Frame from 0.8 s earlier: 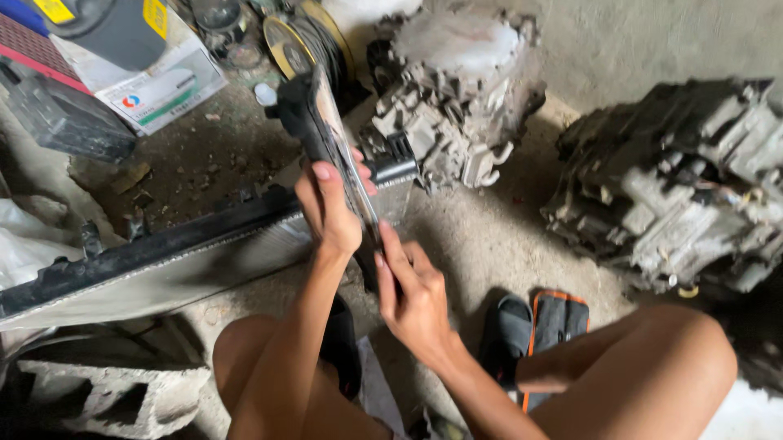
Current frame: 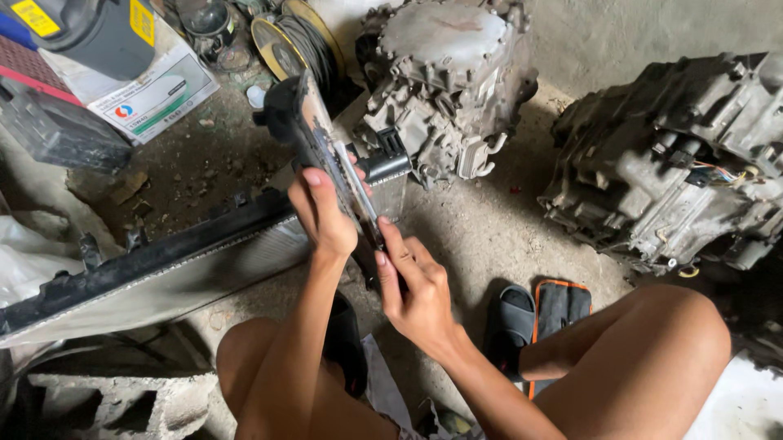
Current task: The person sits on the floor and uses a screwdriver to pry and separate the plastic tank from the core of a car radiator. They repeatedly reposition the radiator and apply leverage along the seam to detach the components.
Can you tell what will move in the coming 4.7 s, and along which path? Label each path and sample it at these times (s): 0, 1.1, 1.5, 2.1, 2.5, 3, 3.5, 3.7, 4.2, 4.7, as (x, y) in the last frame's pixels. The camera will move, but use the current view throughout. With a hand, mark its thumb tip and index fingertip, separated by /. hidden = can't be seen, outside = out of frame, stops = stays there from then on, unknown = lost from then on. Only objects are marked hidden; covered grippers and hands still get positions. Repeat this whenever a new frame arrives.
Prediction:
black plastic radiator tank: (339, 181) (344, 194) (339, 193) (342, 188) (342, 187) (349, 187) (358, 195) (362, 198) (376, 196) (384, 191)
screwdriver: (374, 218) (386, 219) (383, 227) (377, 199) (382, 210) (382, 190) (399, 209) (400, 212) (456, 148) (471, 144)
left hand: (310, 176)/(345, 156) (308, 179)/(353, 167) (302, 181)/(347, 165) (307, 175)/(352, 169) (312, 175)/(356, 167) (320, 174)/(363, 178) (326, 175)/(369, 181) (326, 174)/(373, 173) (348, 170)/(391, 167) (361, 171)/(399, 171)
right hand: (380, 254)/(383, 216) (404, 252)/(392, 222) (394, 264)/(390, 227) (397, 242)/(390, 202) (395, 247)/(389, 208) (397, 235)/(392, 192) (416, 248)/(410, 212) (416, 244)/(406, 206) (507, 196)/(471, 157) (538, 200)/(498, 155)

